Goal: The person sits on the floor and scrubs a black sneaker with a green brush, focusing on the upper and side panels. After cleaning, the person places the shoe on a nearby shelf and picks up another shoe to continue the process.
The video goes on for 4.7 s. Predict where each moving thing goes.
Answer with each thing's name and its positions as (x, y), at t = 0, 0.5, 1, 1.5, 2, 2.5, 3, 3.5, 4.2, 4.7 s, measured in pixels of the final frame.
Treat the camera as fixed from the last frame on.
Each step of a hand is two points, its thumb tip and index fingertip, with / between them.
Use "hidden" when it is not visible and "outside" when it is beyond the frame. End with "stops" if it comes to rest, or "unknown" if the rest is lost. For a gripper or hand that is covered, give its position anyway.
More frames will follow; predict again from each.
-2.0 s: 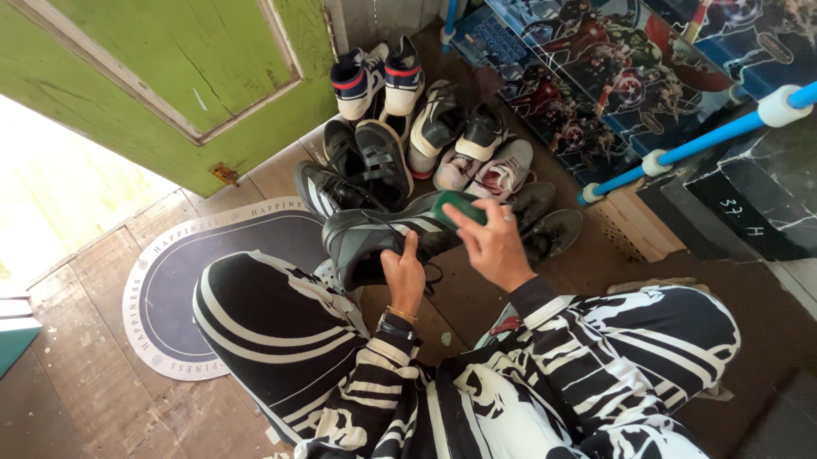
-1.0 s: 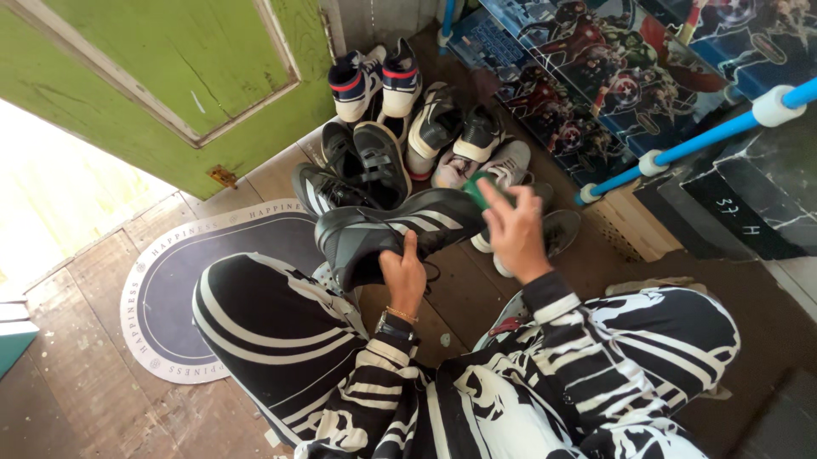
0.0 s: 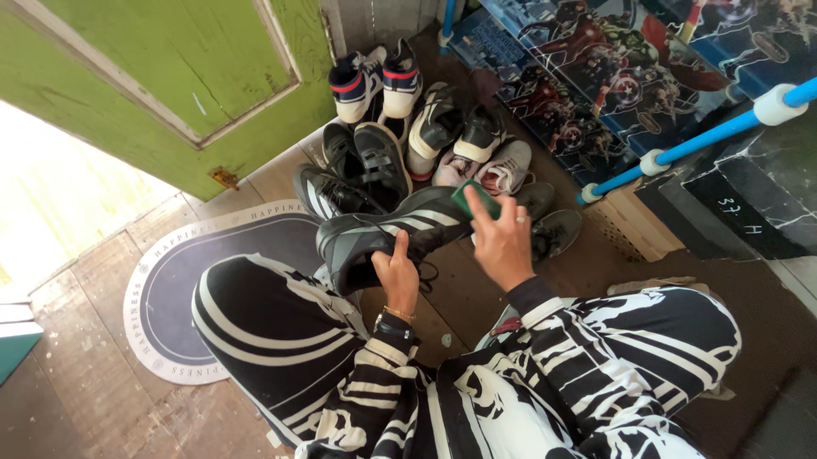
black sneaker with white stripes: (396, 229) (401, 229) (416, 237) (418, 239) (413, 239) (407, 233) (395, 231) stops
green brush: (476, 201) (445, 219) (471, 192) (497, 186) (463, 208) (448, 215) (462, 200) (498, 190) (488, 191) (505, 192)
left hand: (400, 233)/(404, 261) (382, 233)/(383, 248) (393, 234)/(398, 233) (393, 236)/(389, 237) (396, 235)/(394, 244) (401, 231)/(400, 247) (412, 229)/(415, 251) (406, 228)/(412, 248) (402, 229)/(410, 244) (391, 228)/(398, 248)
right hand: (477, 222)/(469, 188) (449, 239)/(437, 212) (467, 219)/(464, 185) (495, 208)/(486, 181) (466, 231)/(449, 206) (453, 236)/(441, 209) (463, 222)/(456, 195) (495, 210)/(490, 181) (484, 214)/(476, 181) (499, 209)/(493, 177)

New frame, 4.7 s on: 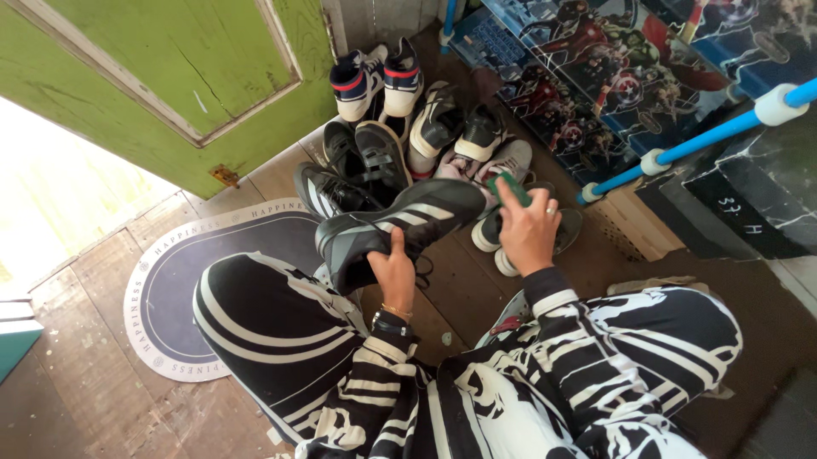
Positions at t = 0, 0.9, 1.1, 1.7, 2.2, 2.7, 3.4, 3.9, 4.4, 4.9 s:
green brush: (508, 191) (456, 209) (465, 204) (458, 210) (458, 203) (499, 181) (482, 192) (492, 189) (490, 193) (451, 210)
left hand: (393, 226)/(399, 246) (391, 229)/(394, 243) (390, 229)/(391, 243) (390, 231)/(389, 244) (393, 228)/(394, 244) (404, 226)/(408, 253) (415, 227)/(418, 245) (424, 232)/(424, 228) (400, 229)/(407, 230) (414, 239)/(420, 237)
right hand: (502, 208)/(497, 177) (458, 236)/(446, 208) (470, 228)/(452, 205) (460, 235)/(444, 212) (459, 232)/(453, 201) (495, 204)/(498, 169) (480, 214)/(479, 178) (490, 211)/(483, 176) (487, 217)/(480, 182) (456, 237)/(449, 201)

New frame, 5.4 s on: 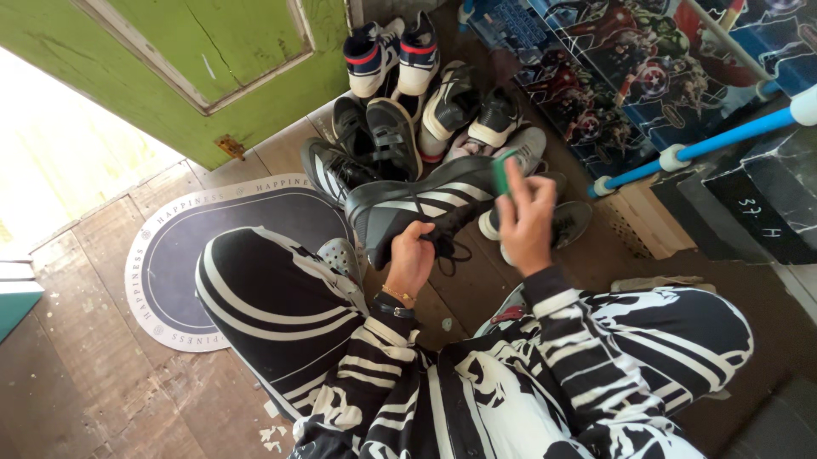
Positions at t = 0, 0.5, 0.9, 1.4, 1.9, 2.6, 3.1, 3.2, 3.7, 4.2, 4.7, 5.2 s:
green brush: (507, 173) (528, 171) (469, 202) (451, 222) (507, 178) (467, 202) (522, 173) (505, 178) (526, 177) (469, 197) (449, 221) (514, 179)
left hand: (426, 223)/(425, 224) (420, 223)/(417, 222) (420, 225)/(417, 223) (422, 221)/(421, 220) (421, 223)/(413, 224) (423, 222)/(418, 224) (426, 226)/(413, 229) (427, 225)/(415, 229) (426, 229)/(420, 232) (430, 233)/(428, 240) (432, 232)/(440, 236) (432, 236)/(431, 241)
right hand: (500, 198)/(509, 159) (523, 193)/(520, 159) (470, 226)/(454, 199) (457, 243)/(445, 212) (499, 204)/(510, 163) (470, 232)/(463, 198) (510, 198)/(511, 162) (496, 208)/(501, 169) (519, 198)/(518, 162) (477, 221)/(457, 195) (459, 242)/(447, 212) (504, 202)/(512, 163)

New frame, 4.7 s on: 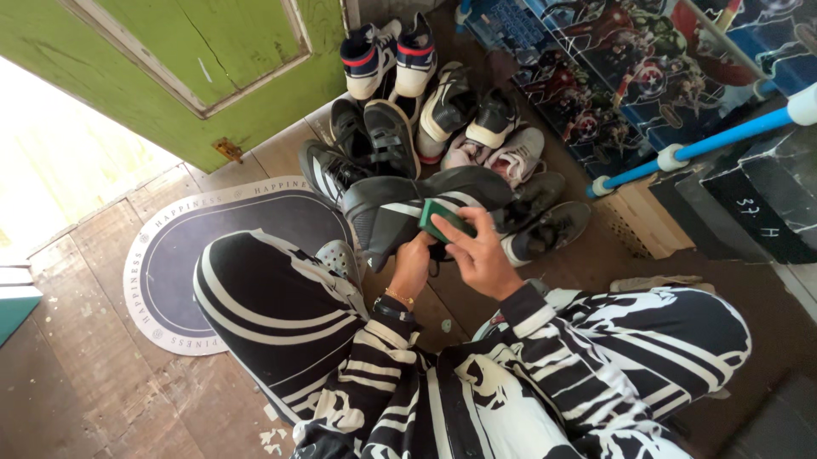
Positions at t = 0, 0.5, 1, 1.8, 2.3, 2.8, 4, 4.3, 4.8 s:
black sneaker with white stripes: (416, 207) (419, 207) (422, 168) (413, 167) (417, 171) (408, 173) (405, 170) (409, 178) (407, 177)
green brush: (444, 222) (509, 179) (511, 153) (500, 155) (464, 188) (449, 191) (523, 146) (488, 166) (479, 172)
left hand: (429, 234)/(437, 237) (429, 237)/(428, 242) (446, 215)/(443, 220) (431, 199)/(430, 203) (423, 192)/(416, 194) (428, 203)/(432, 213) (425, 210)/(422, 219) (435, 215)/(432, 203) (429, 226)/(438, 222)
right hand: (455, 243)/(442, 213) (499, 203)/(507, 163) (509, 178)/(513, 132) (495, 186)/(495, 139) (460, 214)/(455, 170) (456, 218)/(453, 174) (517, 176)/(520, 132) (488, 196)/(475, 159) (479, 199)/(469, 165)

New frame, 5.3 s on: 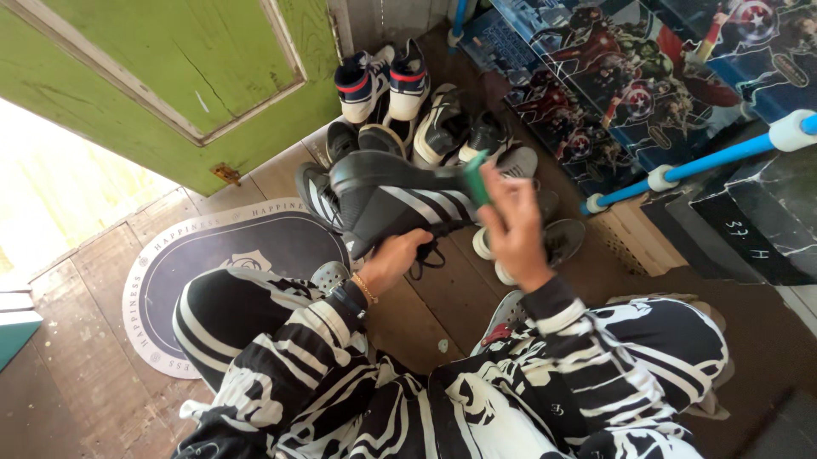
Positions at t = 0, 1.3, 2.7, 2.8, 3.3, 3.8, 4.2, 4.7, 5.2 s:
green brush: (480, 180) (445, 216) (463, 211) (488, 192) (453, 216) (458, 210) (484, 195) (447, 214) (437, 218)
left hand: (418, 246)/(433, 232) (424, 224)/(421, 231) (432, 239)/(431, 243) (433, 237)/(425, 245) (423, 240)/(418, 247) (400, 249)/(417, 244) (417, 247)/(417, 247) (417, 245)/(414, 250) (416, 241)/(420, 240)
right hand: (480, 212)/(485, 168) (451, 240)/(451, 200) (468, 234)/(452, 203) (489, 215)/(476, 181) (455, 242)/(442, 210) (463, 235)/(459, 193) (485, 218)/(473, 183) (456, 236)/(440, 203) (453, 241)/(439, 206)

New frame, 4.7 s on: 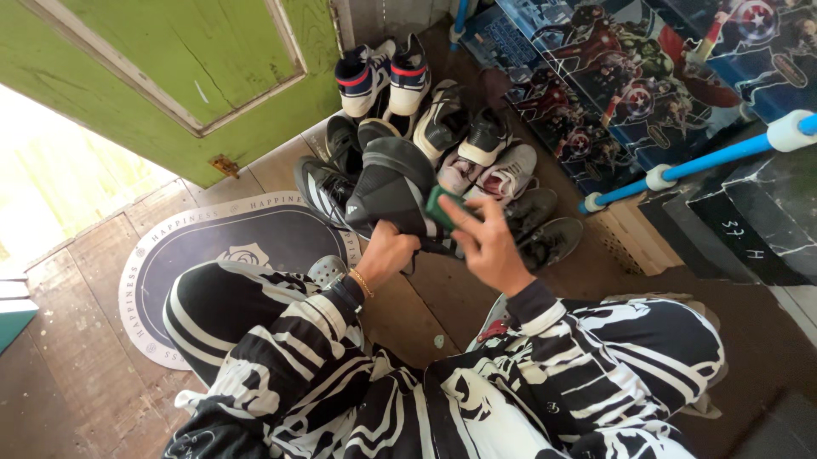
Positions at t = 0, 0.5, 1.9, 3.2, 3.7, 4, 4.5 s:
black sneaker with white stripes: (400, 193) (401, 190) (410, 234) (414, 239) stops
green brush: (449, 210) (438, 214) (494, 186) (490, 183) (453, 216) (462, 212) (498, 188)
left hand: (418, 241)/(414, 246) (417, 237)/(421, 236) (403, 181)/(420, 200) (393, 182)/(421, 194) (393, 183)/(419, 191) (389, 183)/(416, 192) (382, 178)/(411, 184)
right hand: (457, 233)/(442, 200) (455, 238)/(442, 202) (496, 209)/(490, 167) (498, 208)/(485, 166) (469, 229)/(448, 195) (475, 231)/(463, 190) (502, 213)/(500, 165)

